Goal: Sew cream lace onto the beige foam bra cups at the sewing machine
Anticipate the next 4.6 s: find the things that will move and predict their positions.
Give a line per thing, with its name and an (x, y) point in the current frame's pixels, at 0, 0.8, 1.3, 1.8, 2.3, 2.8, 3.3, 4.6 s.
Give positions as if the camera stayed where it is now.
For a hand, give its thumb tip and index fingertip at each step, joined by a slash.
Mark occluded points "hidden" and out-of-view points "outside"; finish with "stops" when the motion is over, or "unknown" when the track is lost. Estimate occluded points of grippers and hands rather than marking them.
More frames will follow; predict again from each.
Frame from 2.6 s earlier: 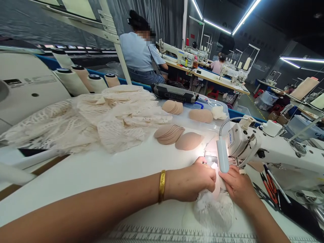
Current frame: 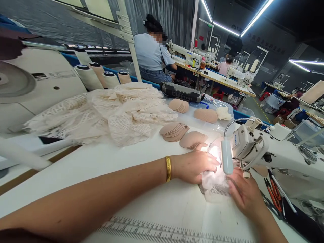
lace-covered beige bra cup: (215, 177) (220, 176) (218, 169) (218, 169) (218, 169) (218, 169) (218, 168) (215, 154)
left hand: (205, 175)/(209, 177) (199, 176)/(207, 183) (206, 166)/(214, 174) (204, 168)/(211, 173) (204, 168)/(210, 173) (202, 169)/(212, 177) (206, 171)/(209, 175) (213, 164)/(214, 170)
right hand: (231, 182)/(224, 176) (236, 187)/(227, 188) (229, 177)/(223, 171) (231, 177)/(226, 171) (235, 173)/(233, 172) (235, 174)/(234, 174) (235, 175)/(234, 176) (226, 176)/(223, 173)

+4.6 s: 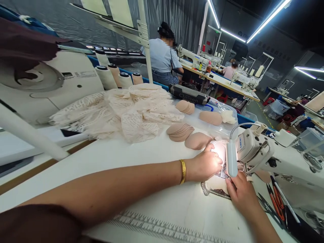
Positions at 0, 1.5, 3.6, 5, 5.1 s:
lace-covered beige bra cup: (218, 157) (209, 160) hidden hidden hidden
cream lace piece: hidden hidden hidden (187, 205) (179, 209)
left hand: (216, 166)/(216, 172) (213, 171)/(214, 174) (188, 168)/(195, 156) (175, 198)/(175, 208) (171, 201)/(172, 207)
right hand: (229, 180)/(225, 176) (229, 179)/(225, 176) (266, 200)/(263, 203) (193, 188)/(179, 190) (187, 192)/(181, 197)

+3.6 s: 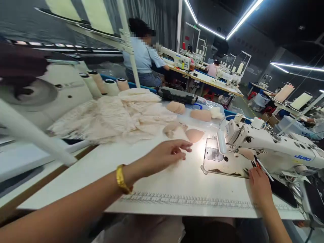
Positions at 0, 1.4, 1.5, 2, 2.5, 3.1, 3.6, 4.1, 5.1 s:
cream lace piece: hidden (190, 183) (185, 184) (178, 186) (174, 186) (187, 177) (189, 181) (199, 183) (187, 159)
beige foam bra cup: hidden hidden hidden hidden hidden (176, 131) (193, 166) (203, 168) (207, 165)
left hand: (188, 153)/(191, 146) (180, 179)/(181, 186) (178, 178)/(179, 182) (179, 164)/(178, 168) (185, 172)/(176, 176) (173, 125)/(173, 129) (192, 156)/(191, 159) (200, 170)/(196, 163) (203, 169)/(200, 171)
right hand: (249, 170)/(248, 175) (193, 171)/(182, 173) (189, 174)/(185, 177) (185, 177)/(186, 180) (199, 175)/(193, 177) (205, 161)/(202, 166) (204, 163)/(202, 165) (213, 165)/(211, 168) (219, 169)/(210, 169)

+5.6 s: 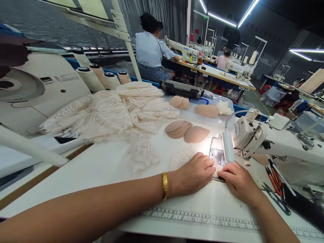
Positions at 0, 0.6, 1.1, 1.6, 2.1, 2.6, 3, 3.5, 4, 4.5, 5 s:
cream lace piece: (190, 162) (207, 152) (214, 147) (215, 145) (212, 175) (197, 188) (197, 186) (203, 187) (223, 216) (213, 198) (216, 193)
beige foam bra cup: (214, 170) (217, 159) (217, 150) (217, 147) (217, 171) (202, 188) (207, 190) (209, 189) (229, 201) (219, 174) (219, 173)
left hand: (209, 174)/(207, 177) (216, 169)/(213, 168) (217, 164)/(215, 166) (218, 161)/(216, 163) (208, 180)/(214, 180) (192, 170)/(197, 170) (197, 184)/(202, 172) (204, 177)/(206, 173) (205, 238)/(207, 234) (207, 180)/(204, 187) (209, 176)/(208, 183)
right hand: (226, 176)/(217, 176) (227, 170)/(221, 169) (229, 168)/(221, 166) (229, 168)/(222, 164) (219, 168)/(220, 160) (211, 200)/(219, 177) (214, 196)/(224, 174) (216, 193)/(227, 172) (223, 193)/(226, 173) (233, 171)/(223, 172) (234, 169)/(224, 166)

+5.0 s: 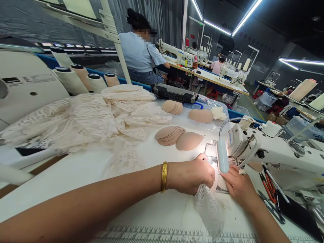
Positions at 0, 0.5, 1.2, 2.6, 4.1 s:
cream lace piece: (210, 206) (209, 205) (210, 192) (220, 179) (214, 172)
beige foam bra cup: (214, 182) (214, 183) (213, 172) (217, 171) (216, 172)
left hand: (202, 187)/(202, 195) (201, 190)/(202, 196) (199, 174)/(198, 182) (214, 168)/(217, 171) unknown
right hand: (229, 177)/(219, 175) (230, 178)/(219, 177) (223, 188)/(212, 190) (232, 171)/(227, 167) (230, 176)/(218, 168)

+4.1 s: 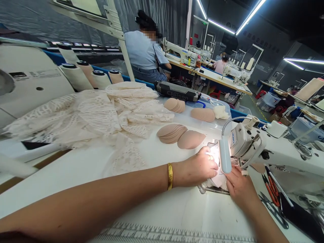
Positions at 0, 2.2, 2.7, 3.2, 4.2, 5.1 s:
cream lace piece: (215, 172) (216, 169) (213, 161) (212, 153) stops
beige foam bra cup: (218, 172) (219, 172) (215, 164) (213, 153) stops
cream lace piece: (127, 157) (127, 157) (127, 157) (127, 157) (86, 184) outside
right hand: (231, 177)/(219, 167) (234, 175)/(228, 171) (228, 186)/(222, 188) (227, 176)/(222, 177) (213, 196)/(208, 193) (199, 196)/(200, 188)

